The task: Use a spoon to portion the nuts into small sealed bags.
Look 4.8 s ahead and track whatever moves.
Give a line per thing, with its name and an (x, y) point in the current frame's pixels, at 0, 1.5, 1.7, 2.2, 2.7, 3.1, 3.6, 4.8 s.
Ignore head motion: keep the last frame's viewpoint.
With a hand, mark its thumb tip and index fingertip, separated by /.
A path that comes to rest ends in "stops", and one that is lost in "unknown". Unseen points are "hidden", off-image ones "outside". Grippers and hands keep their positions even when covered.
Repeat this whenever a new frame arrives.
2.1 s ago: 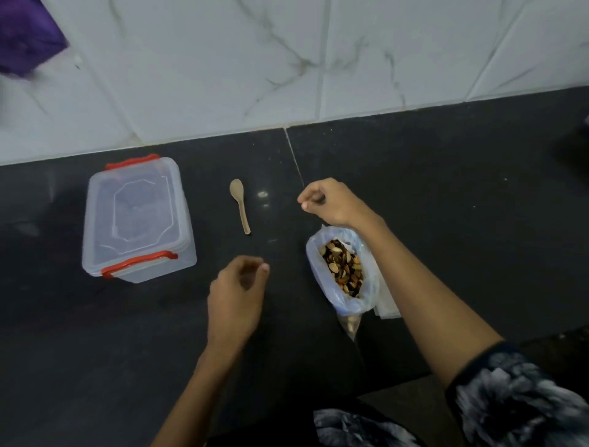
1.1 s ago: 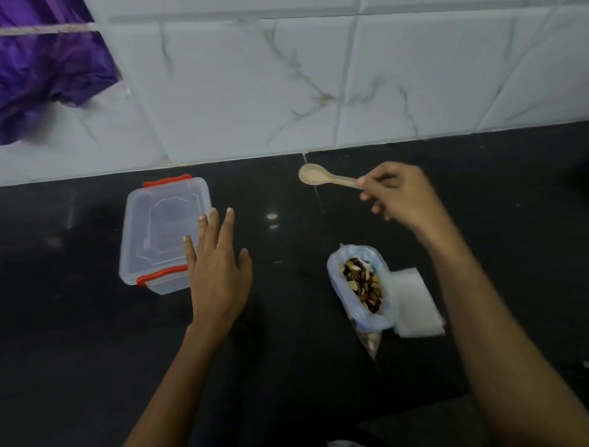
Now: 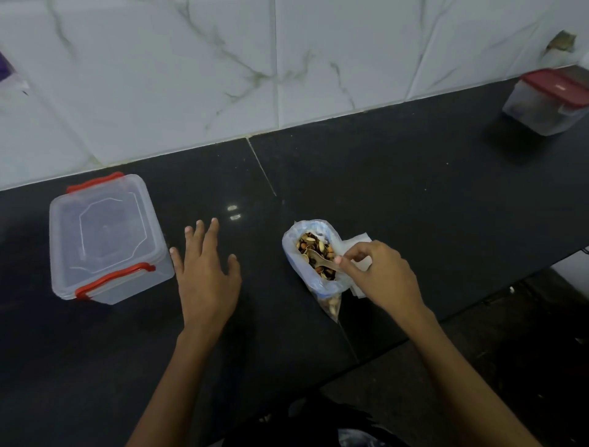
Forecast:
small clear zip bag: hidden (377, 257) (390, 225) (252, 261) (241, 278) (235, 267) (243, 291) (233, 284)
left hand: (231, 253)/(210, 215) (246, 263)/(228, 223) (244, 261)/(223, 222) (236, 254)/(244, 256) (221, 271)/(213, 254) (224, 263)/(225, 263) (240, 269)/(236, 274) (257, 299)/(244, 251)
right hand: (336, 255)/(343, 259) (392, 249)/(391, 249) (396, 214)/(396, 211) (261, 268)/(257, 257) (248, 259)/(242, 258) (230, 280)/(233, 274) (242, 263)/(245, 267) (236, 289)/(228, 274)

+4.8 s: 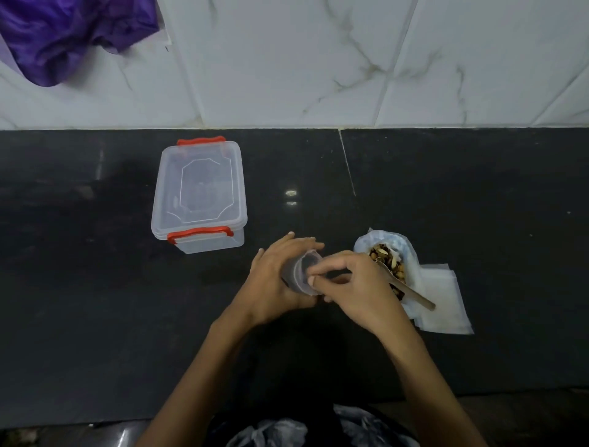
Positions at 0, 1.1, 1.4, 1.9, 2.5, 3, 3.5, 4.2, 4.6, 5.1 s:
small wooden spoon: (407, 290) (418, 265) (414, 272) (407, 282) (418, 285) (437, 283) (390, 281) (406, 268) (413, 263) (416, 288)
small clear zip bag: (305, 274) (336, 274) (350, 274) (347, 286) (342, 288) (346, 279) (353, 275) (353, 277) (350, 280) (350, 281)
left hand: (325, 297)/(324, 245) (363, 294)/(349, 255) (379, 292)/(365, 263) (369, 298)/(362, 280) (371, 305)/(357, 273) (372, 300)/(362, 255) (380, 295)/(370, 248) (377, 294)/(369, 262) (371, 296)/(365, 264) (370, 298)/(366, 266)
right hand: (306, 280)/(302, 262) (424, 264)/(423, 253) (402, 286)/(397, 247) (418, 269)/(413, 274) (440, 288)/(430, 291) (473, 295)/(458, 301) (406, 311)/(399, 288) (375, 315)/(395, 288) (408, 277)/(411, 264) (434, 285)/(423, 286)

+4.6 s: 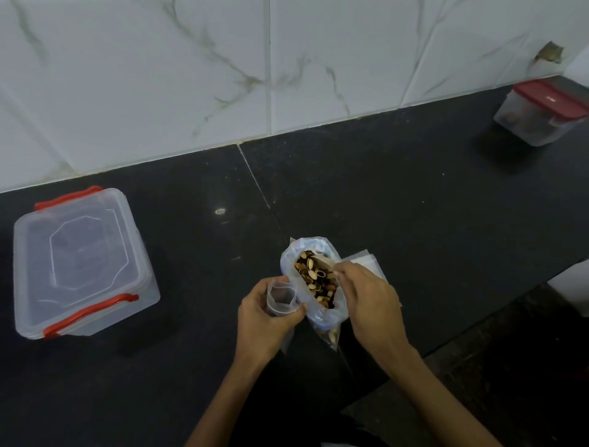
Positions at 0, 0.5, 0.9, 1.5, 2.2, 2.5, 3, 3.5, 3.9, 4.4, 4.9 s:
small wooden spoon: (332, 265) (343, 286) (352, 283) (327, 289) (338, 269) (337, 279) (335, 279) (353, 276) (329, 289) stops
small clear zip bag: (282, 300) (282, 302) (278, 300) (282, 296) (285, 300) (285, 301) (288, 304) (289, 304) (290, 300) (278, 309) (243, 327)
left hand: (305, 309)/(292, 279) (304, 312)/(292, 281) (306, 311)/(288, 275) (310, 305)/(289, 266) (315, 313)/(286, 269) (315, 312)/(291, 276) (319, 312)/(296, 279) (318, 305)/(296, 279) (315, 304)/(290, 275) (304, 308)/(252, 273) (238, 316)/(214, 293)
right hand: (332, 280)/(332, 266) (358, 277)/(349, 281) (378, 278)/(369, 281) (340, 295)/(329, 297) (338, 284)/(336, 277) (345, 299)/(342, 290) (351, 274)/(341, 277) (381, 272)/(371, 279) (354, 295)/(340, 292) (363, 296)/(351, 284) (328, 291)/(342, 280)

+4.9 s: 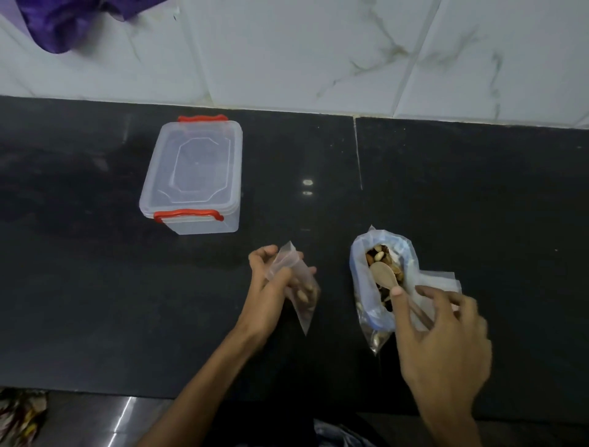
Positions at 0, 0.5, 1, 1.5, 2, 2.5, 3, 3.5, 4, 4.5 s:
small clear zip bag: (296, 285) (263, 279) (255, 276) (256, 266) (250, 267) (261, 265) (263, 225) (284, 181) (276, 170) (273, 163)
left hand: (296, 273)/(283, 243) (260, 252)/(269, 243) (256, 248)/(265, 251) (251, 247)/(259, 238) (245, 235)/(252, 237) (254, 231)/(263, 232) (244, 204)/(253, 197) (269, 196)/(274, 173) (271, 185)/(266, 159) (271, 168)/(274, 160)
right hand: (395, 291)/(413, 289) (285, 246)/(280, 247) (268, 245)/(262, 241) (273, 229)/(268, 225) (256, 236)/(251, 231) (269, 224)/(265, 226) (273, 218)/(270, 215) (289, 200)/(295, 185) (294, 184)/(303, 171) (288, 179)/(278, 171)

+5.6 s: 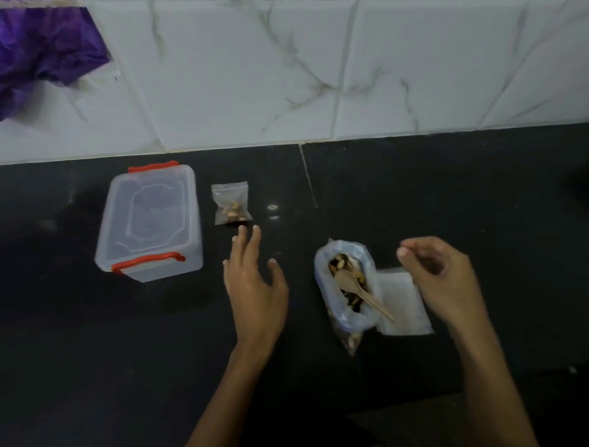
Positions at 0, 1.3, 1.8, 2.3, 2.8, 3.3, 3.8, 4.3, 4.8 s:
small clear zip bag: (403, 300) (323, 270) (265, 287) (232, 273) (217, 289) (225, 279) (272, 265) (291, 275) (292, 274)
left hand: (273, 258)/(254, 221) (311, 252)/(319, 253) (259, 271)/(264, 266) (237, 259)/(242, 257) (224, 271)/(228, 268) (245, 283)/(233, 265) (287, 286)/(272, 260) (265, 266)/(279, 273) (273, 292)/(266, 245)
right hand: (396, 251)/(396, 240) (333, 266)/(333, 255) (278, 267)/(271, 266) (238, 269)/(243, 260) (234, 280)/(225, 279) (243, 296)/(246, 256) (291, 282)/(290, 279) (308, 273)/(297, 267) (312, 278)/(301, 268)

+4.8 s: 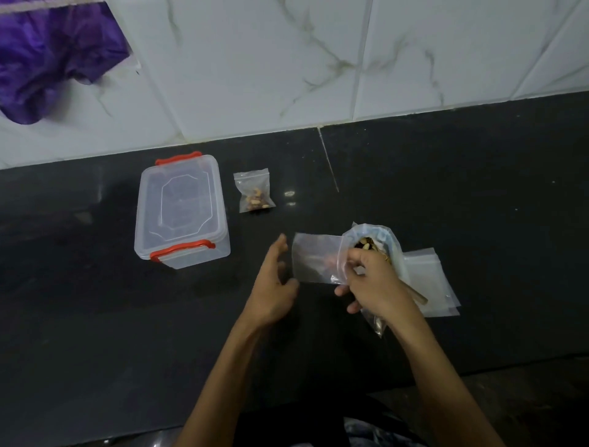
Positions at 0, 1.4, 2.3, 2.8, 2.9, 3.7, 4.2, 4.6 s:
small wooden spoon: (410, 290) (392, 261) (381, 267) (397, 271) (400, 269) (379, 245) (386, 255) (394, 267)
small clear zip bag: (319, 258) (334, 274) (335, 262) (320, 246) (323, 245) (333, 253) (332, 263) (331, 263)
left hand: (301, 277)/(292, 231) (357, 283)/(351, 260) (355, 267)/(353, 249) (346, 259)/(322, 213) (349, 258)/(330, 213) (356, 259)/(343, 227) (356, 272)/(347, 249) (354, 271)/(345, 247)
right hand: (339, 262)/(328, 252) (396, 268)/(392, 273) (394, 270)/(387, 271) (417, 281)/(408, 279) (424, 279)/(413, 277) (392, 261)/(384, 248) (388, 270)/(390, 263) (405, 278)/(398, 273)

